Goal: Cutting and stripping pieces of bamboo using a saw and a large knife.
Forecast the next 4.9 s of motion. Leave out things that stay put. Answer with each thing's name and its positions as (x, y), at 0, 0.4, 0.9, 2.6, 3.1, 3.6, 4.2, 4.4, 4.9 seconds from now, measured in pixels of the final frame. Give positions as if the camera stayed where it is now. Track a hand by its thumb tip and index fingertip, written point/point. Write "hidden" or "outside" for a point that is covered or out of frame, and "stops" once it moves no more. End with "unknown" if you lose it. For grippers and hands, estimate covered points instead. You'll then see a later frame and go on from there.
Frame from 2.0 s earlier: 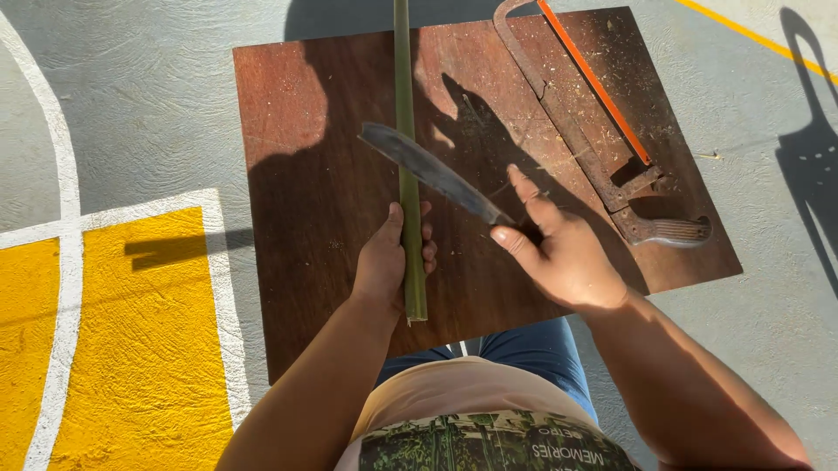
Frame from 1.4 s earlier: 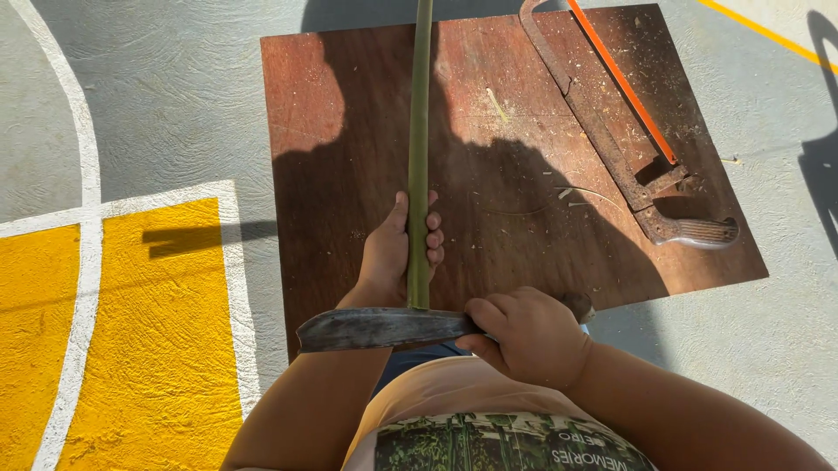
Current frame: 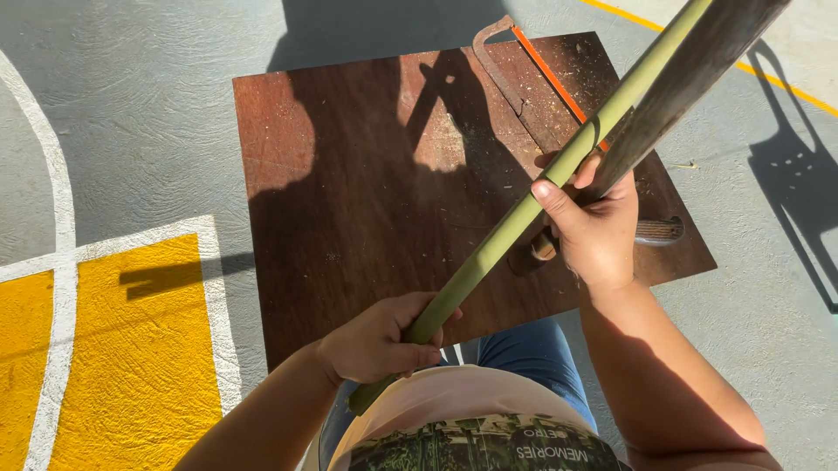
long green bamboo strip: (589, 137) (569, 82) (398, 246) hidden hidden hidden (331, 363) (338, 361) (331, 368)
large knife with wooden handle: (642, 131) (564, 198) (470, 278) (520, 214) (509, 218) (498, 235) (483, 227) (506, 187) (528, 157)
left hand: (438, 355)/(456, 316) (480, 254)/(431, 158) (267, 258)/(221, 191) unknown
right hand: (537, 186)/(577, 183) (550, 33)/(607, 5) (490, 275)/(494, 242) (534, 230)/(526, 197) (526, 247)/(511, 210) (530, 248)/(513, 207) (516, 232)/(506, 193) (526, 212)/(516, 178) (545, 170)/(537, 133)

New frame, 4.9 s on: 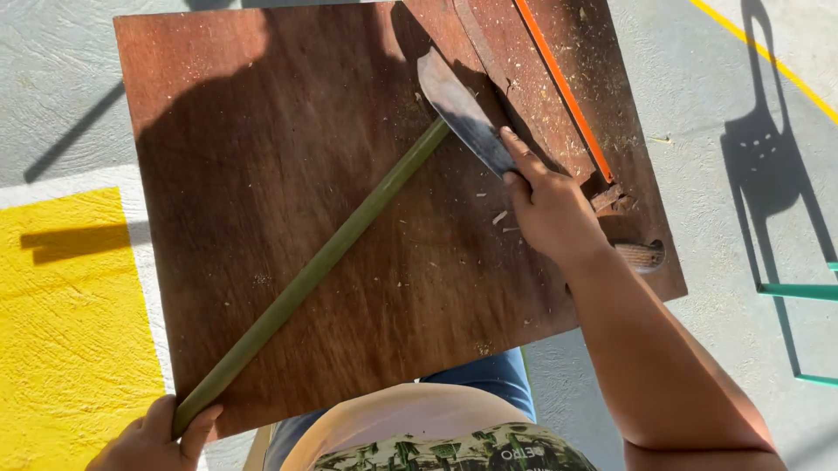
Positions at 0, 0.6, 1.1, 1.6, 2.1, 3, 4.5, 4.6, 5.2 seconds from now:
long green bamboo strip: (242, 351) (259, 360) (244, 376) (240, 382) (240, 386) (244, 388) (239, 392) (239, 395) (237, 398)
large knife with wooden handle: (492, 152) (397, 203) (438, 135) (384, 193) (371, 174) (407, 162) (398, 155) (347, 227) (385, 184)
left hand: (213, 402)/(180, 401) (224, 419)/(180, 444) (223, 420)/(180, 440) (225, 419)/(181, 445) (226, 426)/(182, 456) (228, 425)/(187, 452) (224, 433)/(181, 459) stops
right hand: (509, 173)/(508, 123) (442, 220)/(421, 173) (450, 171)/(444, 128) (415, 211)/(409, 166) (398, 214)/(386, 170) (412, 209)/(413, 165) (406, 194)/(404, 149) (382, 244)/(373, 193) (395, 225)/(388, 179)

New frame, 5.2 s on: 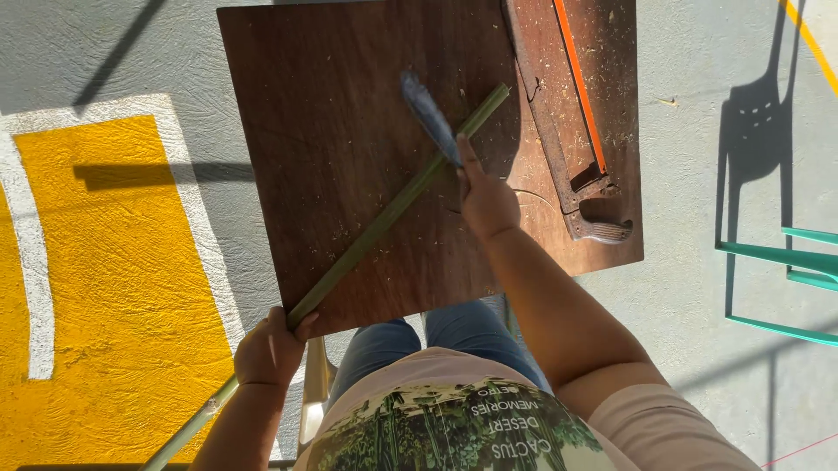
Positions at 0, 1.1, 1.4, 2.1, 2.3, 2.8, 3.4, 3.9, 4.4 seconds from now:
long green bamboo strip: (318, 292) (308, 296) (311, 293) (320, 297) (317, 298) (304, 292) (335, 266) (366, 244) (367, 244)
large knife with wooden handle: (449, 148) (382, 240) (382, 238) (392, 245) (395, 225) (478, 146) (479, 142) (545, 107) (522, 90)
left hand: (314, 314)/(283, 327) (311, 308)/(283, 321) (312, 308)/(285, 321) (318, 310)/(288, 319) (315, 309)/(286, 317) (310, 304)/(282, 312) (394, 251)/(376, 228) (414, 205)/(397, 191) (414, 210)/(399, 190)
right hand: (452, 182)/(452, 144) (401, 256)/(391, 222) (402, 257)/(393, 222) (409, 262)/(399, 229) (421, 242)/(411, 208) (481, 165)/(494, 149) (479, 159)/(488, 161) (531, 120)/(534, 124) (517, 104)/(524, 107)

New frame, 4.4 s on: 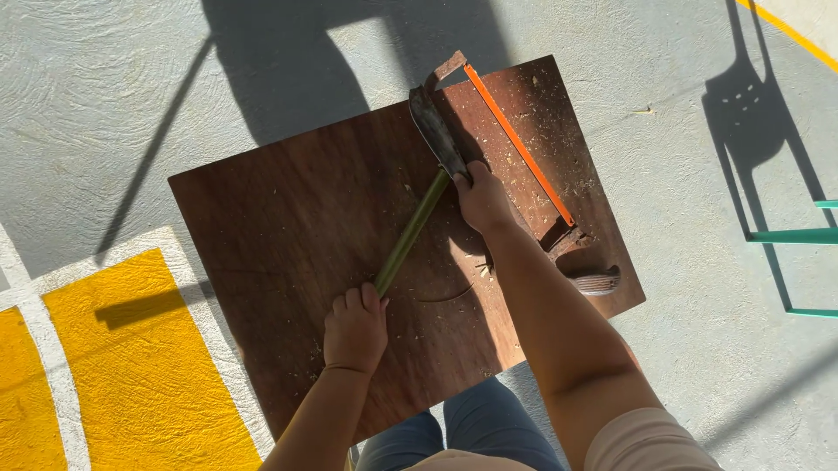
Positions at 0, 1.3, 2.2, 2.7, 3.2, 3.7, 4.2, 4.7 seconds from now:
long green bamboo strip: (346, 351) (349, 349) (348, 348) (348, 347) (348, 345) (342, 365) (334, 306) (406, 234)
large knife with wooden handle: (454, 165) (455, 165) (454, 167) (450, 161) (435, 190) (575, 221) stops
left hand: (384, 301)/(365, 287) (386, 302)/(367, 288) (387, 302)/(367, 288) (387, 302)/(367, 288) (388, 305)/(368, 292) (380, 312)/(360, 301) (390, 268)/(369, 262) (471, 198)/(453, 188)
right hand: (457, 174)/(465, 173) (450, 174)/(460, 181) (441, 176)/(462, 185) (454, 169)/(464, 179) (445, 201)/(450, 212) (571, 322)/(554, 337) (716, 397)/(658, 426) (721, 408)/(662, 408)

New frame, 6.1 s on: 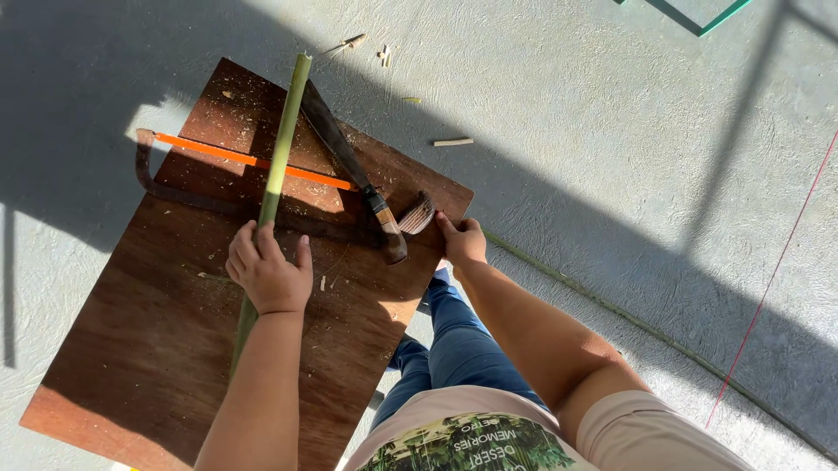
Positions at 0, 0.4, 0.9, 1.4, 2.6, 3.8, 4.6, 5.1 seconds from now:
long green bamboo strip: (257, 275) (240, 335) stops
left hand: (303, 236)/(269, 224) (337, 311)/(309, 293) (349, 332)/(322, 308) stops

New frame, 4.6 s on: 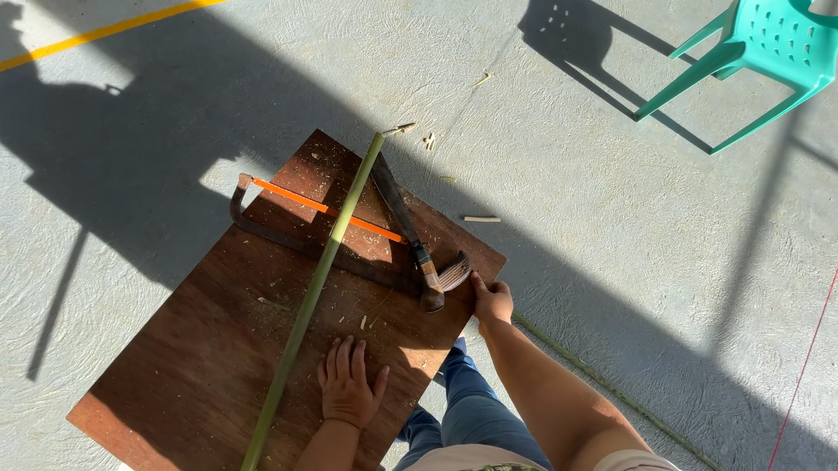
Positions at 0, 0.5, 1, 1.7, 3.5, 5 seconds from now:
long green bamboo strip: (285, 362) (285, 362) (285, 362) (285, 362) (285, 362) (276, 383)
left hand: (384, 366)/(360, 340) (383, 367)/(360, 342) (377, 348)/(349, 327) (319, 301)/(287, 292) outside (315, 321)/(297, 305)
right hand: (475, 273)/(482, 284) (471, 272)/(478, 284) (465, 257)/(491, 250) (349, 228)/(344, 250) (348, 219)/(336, 242) (374, 227)/(375, 209)

